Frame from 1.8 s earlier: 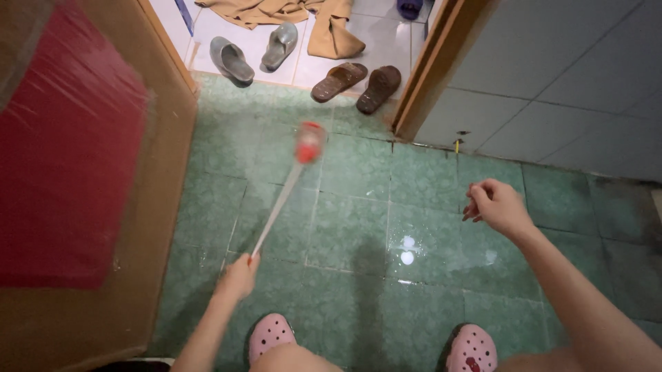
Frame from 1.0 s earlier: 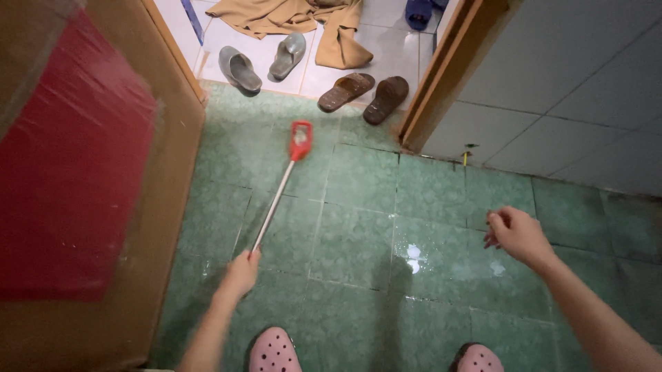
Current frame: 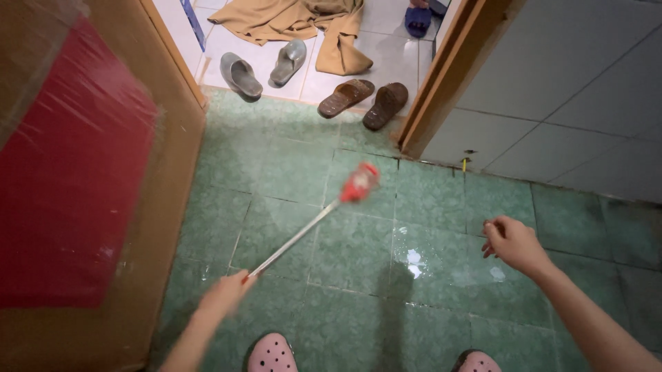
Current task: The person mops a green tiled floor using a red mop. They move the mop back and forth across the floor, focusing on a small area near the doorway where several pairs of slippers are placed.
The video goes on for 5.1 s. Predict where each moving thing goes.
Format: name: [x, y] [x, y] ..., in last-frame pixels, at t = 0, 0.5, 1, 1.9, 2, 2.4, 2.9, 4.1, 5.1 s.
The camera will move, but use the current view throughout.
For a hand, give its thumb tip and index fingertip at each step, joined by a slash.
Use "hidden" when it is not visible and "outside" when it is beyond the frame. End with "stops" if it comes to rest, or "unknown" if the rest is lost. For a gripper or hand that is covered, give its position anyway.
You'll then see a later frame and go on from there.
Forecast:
red long-handled mop: [311, 224] [314, 231] [302, 205] [320, 208] [298, 185] [325, 195] [321, 196] [331, 211] [325, 191]
left hand: [257, 277]/[245, 290] [252, 285]/[242, 294] [248, 256]/[244, 271] [266, 249]/[256, 261] [264, 244]/[257, 258] [280, 246]/[273, 256] [282, 253]/[274, 265] [277, 254]/[270, 261] [291, 252]/[284, 258]

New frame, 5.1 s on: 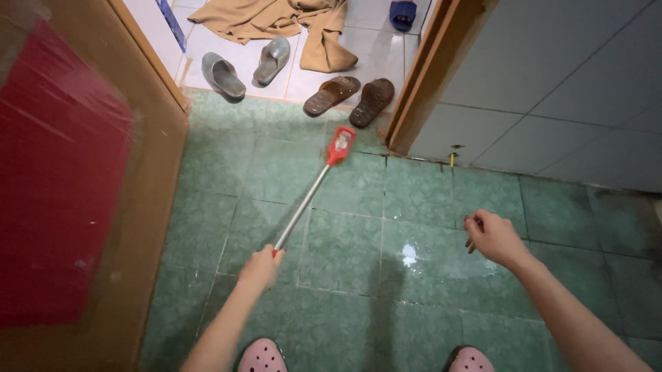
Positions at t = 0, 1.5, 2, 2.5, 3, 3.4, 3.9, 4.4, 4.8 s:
red long-handled mop: [313, 189] [273, 233] [260, 233] [241, 228] [208, 228] [205, 226] [224, 226] [345, 242] [382, 229]
left hand: [281, 252]/[274, 259] [205, 295]/[192, 307] [201, 296]/[188, 318] [181, 284]/[166, 310] [176, 300]/[176, 325] [177, 300]/[179, 320] [197, 297]/[198, 314] [276, 275]/[262, 281] [322, 263]/[307, 270]
right hand: [464, 223]/[465, 231] [460, 222]/[460, 234] [452, 217]/[457, 233] [446, 213]/[446, 225] [436, 213]/[439, 225] [430, 215]/[435, 229] [429, 214]/[432, 229] [438, 227]/[440, 238] [520, 237]/[507, 243]

